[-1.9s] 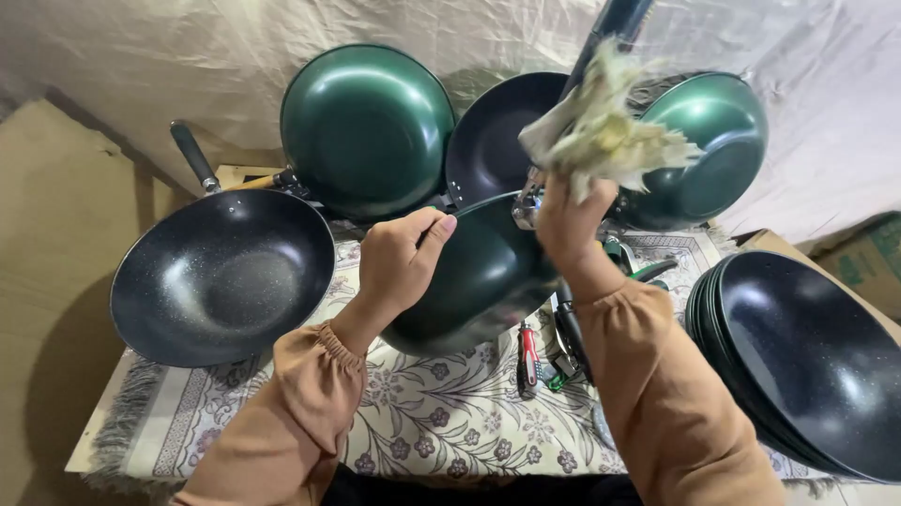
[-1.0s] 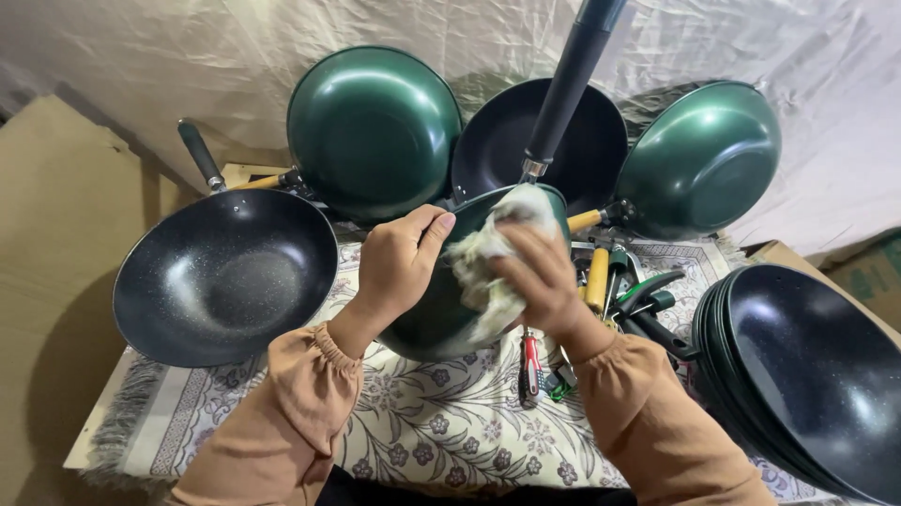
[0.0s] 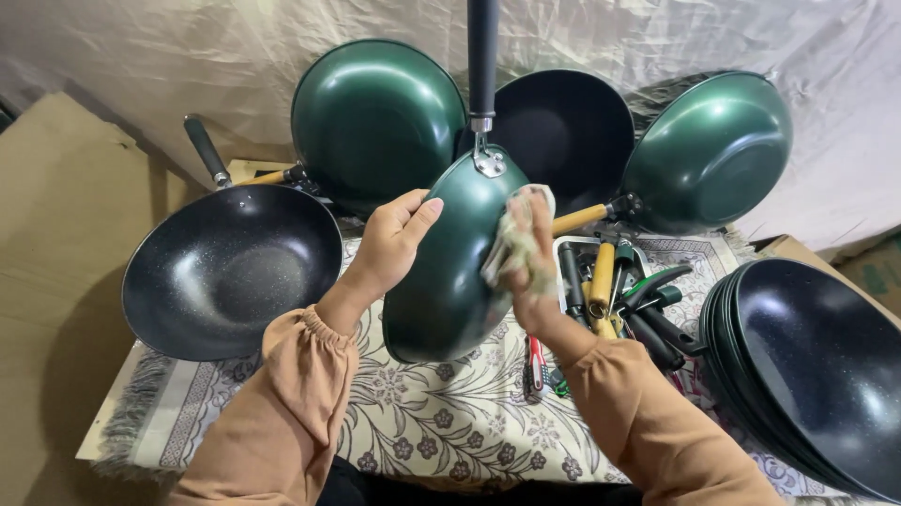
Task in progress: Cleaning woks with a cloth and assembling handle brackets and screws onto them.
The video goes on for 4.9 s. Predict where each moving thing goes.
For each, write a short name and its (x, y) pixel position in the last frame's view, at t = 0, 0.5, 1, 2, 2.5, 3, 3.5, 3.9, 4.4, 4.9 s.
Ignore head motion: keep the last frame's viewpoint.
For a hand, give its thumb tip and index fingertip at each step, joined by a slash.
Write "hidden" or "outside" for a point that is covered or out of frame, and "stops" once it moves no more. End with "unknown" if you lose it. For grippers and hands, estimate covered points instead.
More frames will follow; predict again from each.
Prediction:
green wok with black handle: (453, 260) (447, 278) (475, 252) (442, 250) (446, 255) (440, 251) (445, 244) (445, 251) (439, 252) (449, 252)
stained white cloth: (515, 239) (485, 247) (443, 298) (431, 306) (554, 215) (516, 273) (382, 331) (425, 254) (506, 280) (472, 325)
left hand: (434, 201)/(449, 212) (449, 208)/(462, 225) (443, 208)/(454, 224) (401, 193)/(394, 222) (405, 197)/(399, 227) (393, 186)/(390, 219) (403, 187)/(401, 221) (408, 195)/(410, 221) (396, 194)/(404, 220) (409, 200)/(404, 226)
right hand: (514, 266)/(509, 203) (478, 261)/(503, 183) (448, 324)/(415, 295) (435, 334)/(397, 316) (559, 218)/(556, 212) (504, 281)/(524, 268) (398, 373)/(368, 363) (419, 297)/(408, 232) (502, 285)/(510, 286) (459, 329)/(442, 334)

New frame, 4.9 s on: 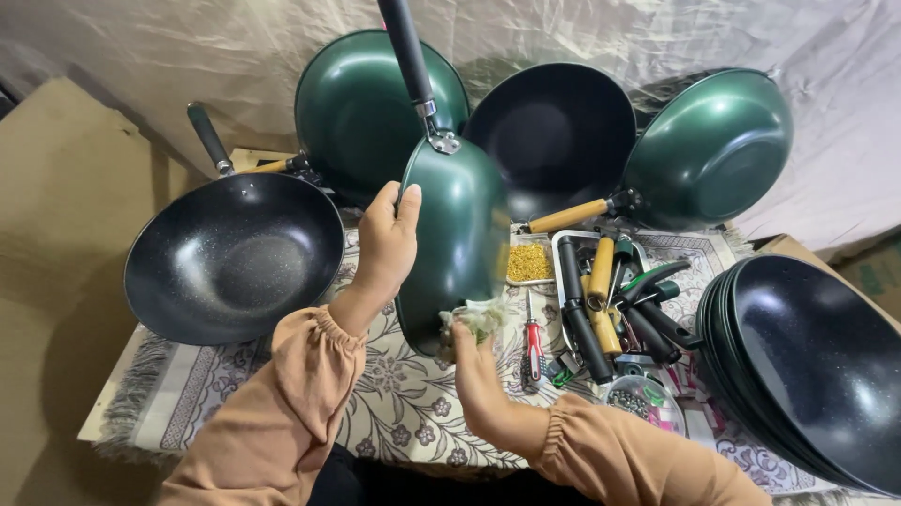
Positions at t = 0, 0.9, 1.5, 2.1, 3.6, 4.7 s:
green wok with black handle: (453, 246) (455, 245) (458, 246) (483, 257) (477, 236) (314, 169)
stained white cloth: (476, 320) (517, 276) (542, 354) (555, 346) stops
left hand: (413, 193)/(408, 219) (420, 199)/(404, 193) (427, 202)/(409, 194) (467, 234)/(467, 221) (396, 229)/(386, 221) (179, 193)/(151, 195)
right hand: (462, 324)/(445, 329) (511, 289)/(513, 285) (542, 334)/(546, 330) (515, 273)/(534, 216) (557, 273)/(563, 257) (418, 221)/(439, 195)

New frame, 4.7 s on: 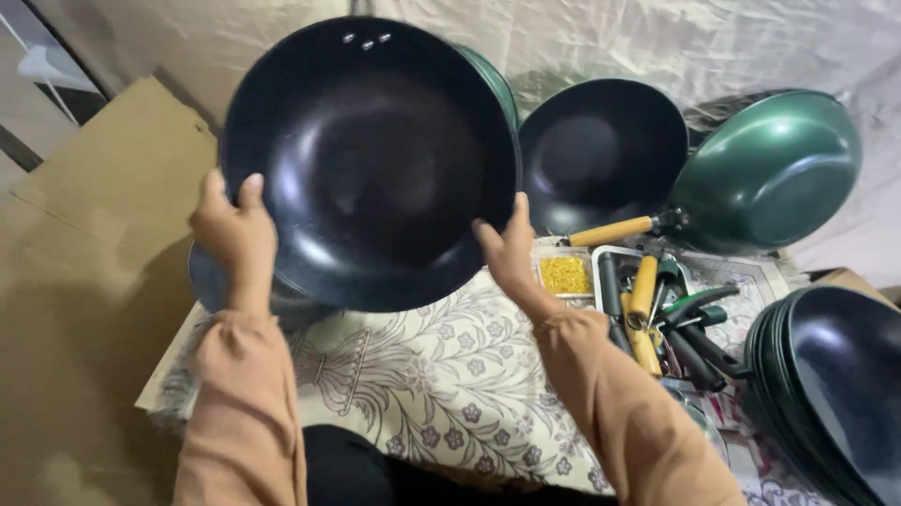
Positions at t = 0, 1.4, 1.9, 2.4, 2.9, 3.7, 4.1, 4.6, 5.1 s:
green wok with black handle: (370, 166) (284, 251) (286, 258) (292, 254) stops
speckled wok without handle: (852, 387) (852, 387) (852, 387) (852, 387) (852, 387) outside outside outside outside
left hand: (257, 178)/(233, 178) (180, 254)/(159, 245) (181, 263)/(159, 245) (212, 250)/(200, 225) (448, 255)/(450, 239) (840, 362)/(800, 363) (822, 368)/(799, 362) (831, 363)/(810, 360) (788, 301)/(772, 309)
right hand: (475, 221)/(497, 198) (368, 249)/(378, 228) (371, 248)/(379, 225) (376, 249)/(390, 228) (515, 275)/(521, 251) outside outside outside outside

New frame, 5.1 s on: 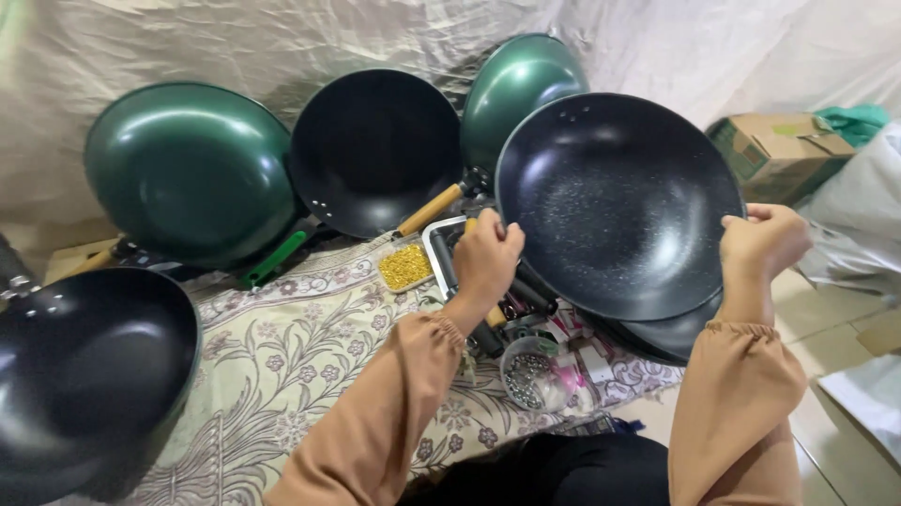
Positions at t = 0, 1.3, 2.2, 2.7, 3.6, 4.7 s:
speckled wok without handle: (619, 207) (314, 339) (307, 367) (309, 372) (305, 376) (300, 376)
left hand: (510, 227)/(502, 240) (219, 325)/(203, 331) (210, 321)/(215, 326) (263, 307)/(250, 277) (350, 297)/(345, 259) (410, 295)/(402, 289)
right hand: (732, 224)/(744, 219) (418, 363)/(435, 353) (426, 348)/(418, 352) (409, 435)/(394, 418) (414, 315)/(416, 313) (438, 319)/(425, 296)

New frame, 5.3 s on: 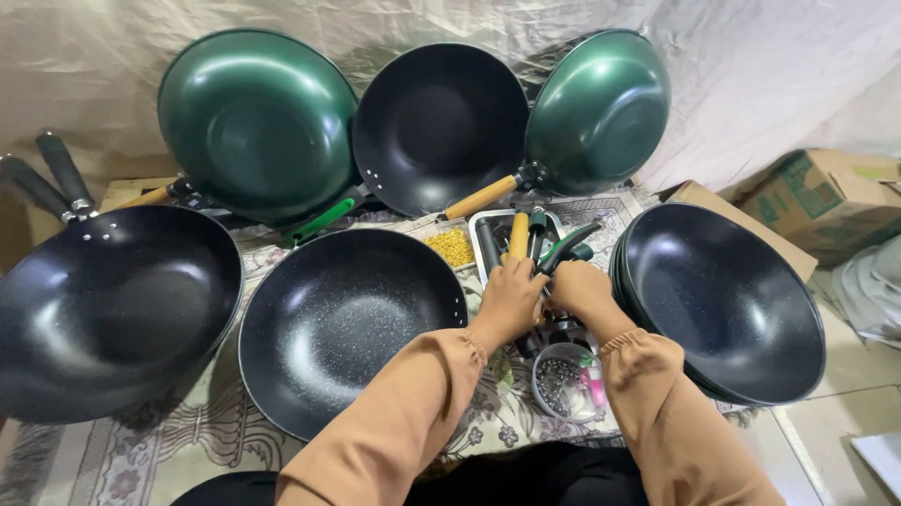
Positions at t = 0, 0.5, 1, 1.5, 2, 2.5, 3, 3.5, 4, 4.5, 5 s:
bright green and black handle: (567, 246) (567, 246) (552, 248) (553, 250) (554, 248) (556, 238) (554, 240) (559, 236) (558, 239) (562, 235) (587, 224)
left hand: (538, 295)/(542, 281) (539, 289)/(530, 284) (545, 288)/(531, 287) (531, 273)/(531, 260) (534, 271)/(533, 255) (530, 262)/(522, 243) (529, 261)/(515, 242) (528, 254)/(512, 238) (520, 278)/(516, 262) (541, 311)/(534, 290) (528, 293)/(517, 286)
right hand: (555, 297)/(563, 292) (572, 264)/(554, 249) (567, 256)/(549, 242) (587, 260)/(574, 243) (572, 259)/(574, 235) (534, 274)/(547, 242) (532, 275)/(534, 266) (533, 285)/(535, 279) (547, 255)/(553, 256) (552, 263)/(576, 234) (570, 239)/(602, 221)

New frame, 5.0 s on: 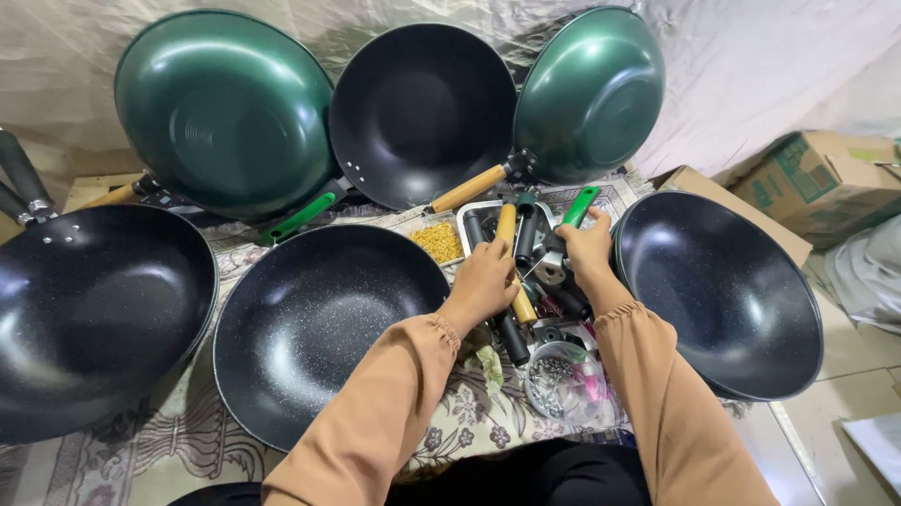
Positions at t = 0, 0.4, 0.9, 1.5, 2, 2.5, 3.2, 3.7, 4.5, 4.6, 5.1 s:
bright green and black handle: (574, 215) (554, 220) (530, 232) (527, 229) (525, 229) (522, 229) (523, 230) (524, 230) (529, 233) (533, 240) (535, 244)
left hand: (515, 289)/(504, 282) (512, 263)/(511, 236) (534, 288)/(530, 265) (529, 288)/(528, 264) (529, 287)/(527, 261) (531, 289)/(525, 256) (534, 283)/(526, 254) (536, 282)/(528, 252) (515, 266)/(524, 247) (508, 266)/(525, 252) (532, 312)/(533, 270)
right hand: (558, 231)/(590, 211) (540, 237)/(568, 215) (556, 237)/(545, 228) (540, 233)/(545, 226) (537, 238)/(541, 234) (547, 223)/(550, 223) (551, 207)/(553, 206) (566, 224)/(571, 215) (527, 237)/(546, 222) (516, 240)/(541, 227) (535, 269)/(549, 248)

